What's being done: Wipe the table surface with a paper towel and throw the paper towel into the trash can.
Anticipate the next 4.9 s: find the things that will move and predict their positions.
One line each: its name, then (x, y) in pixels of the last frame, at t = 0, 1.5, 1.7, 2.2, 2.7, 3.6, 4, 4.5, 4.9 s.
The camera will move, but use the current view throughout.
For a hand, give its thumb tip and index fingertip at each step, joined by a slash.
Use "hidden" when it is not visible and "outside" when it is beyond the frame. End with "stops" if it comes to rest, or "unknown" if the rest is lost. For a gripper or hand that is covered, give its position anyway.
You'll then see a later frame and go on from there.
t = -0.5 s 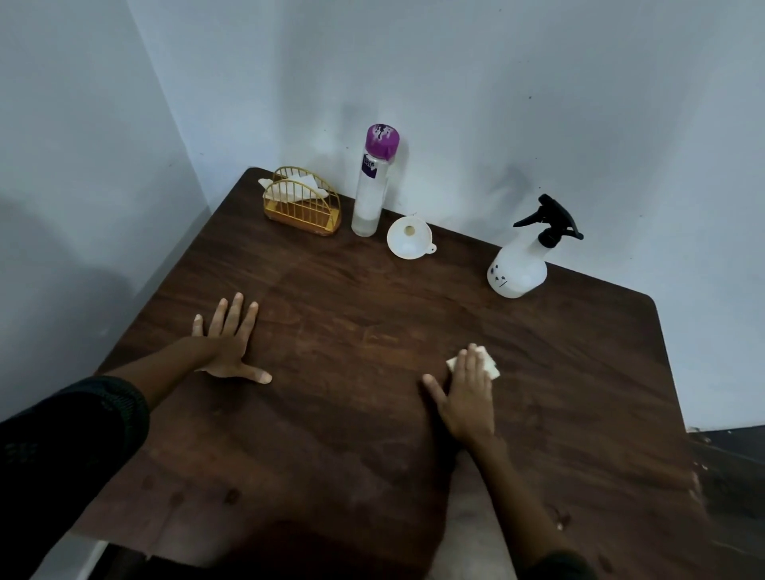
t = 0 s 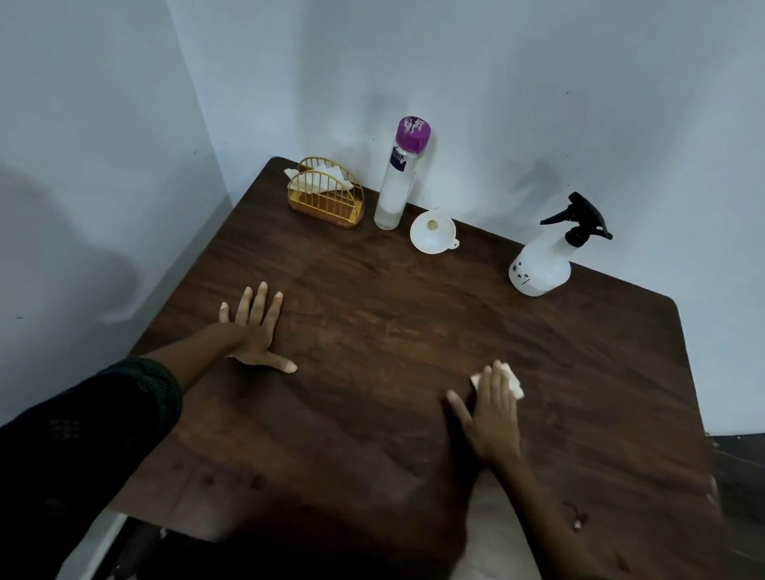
folded white paper towel: (500, 381) (526, 441) (489, 460) (449, 485) (558, 493) (573, 430) (405, 347) (532, 404) (451, 434)
left hand: (300, 372)/(274, 293) (289, 328)/(277, 295) (290, 329)/(278, 295) (291, 321)/(274, 292) (352, 353)/(334, 319) (332, 347)/(328, 329) (324, 351)/(330, 325) (334, 343)/(337, 322) (343, 340)/(343, 313)
right hand: (447, 388)/(485, 366) (469, 441)/(512, 423) (426, 465)/(473, 439) (390, 510)/(428, 476) (493, 481)/(545, 471) (515, 420)/(559, 410) (367, 371)/(389, 334) (518, 421)/(512, 399) (442, 445)/(429, 430)

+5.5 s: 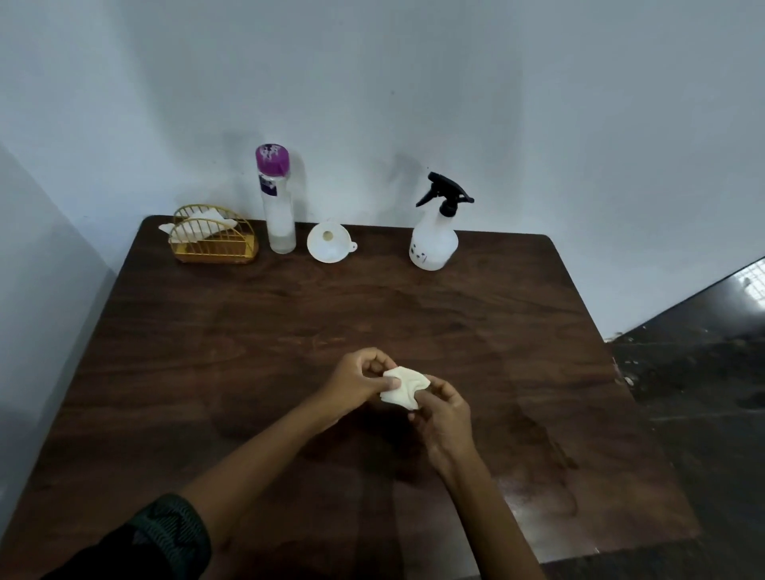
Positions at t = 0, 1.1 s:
folded white paper towel: (405, 387) (658, 369)
left hand: (398, 384)/(396, 371) (627, 352)/(633, 355)
right hand: (414, 396)/(417, 383) (659, 375)/(659, 368)

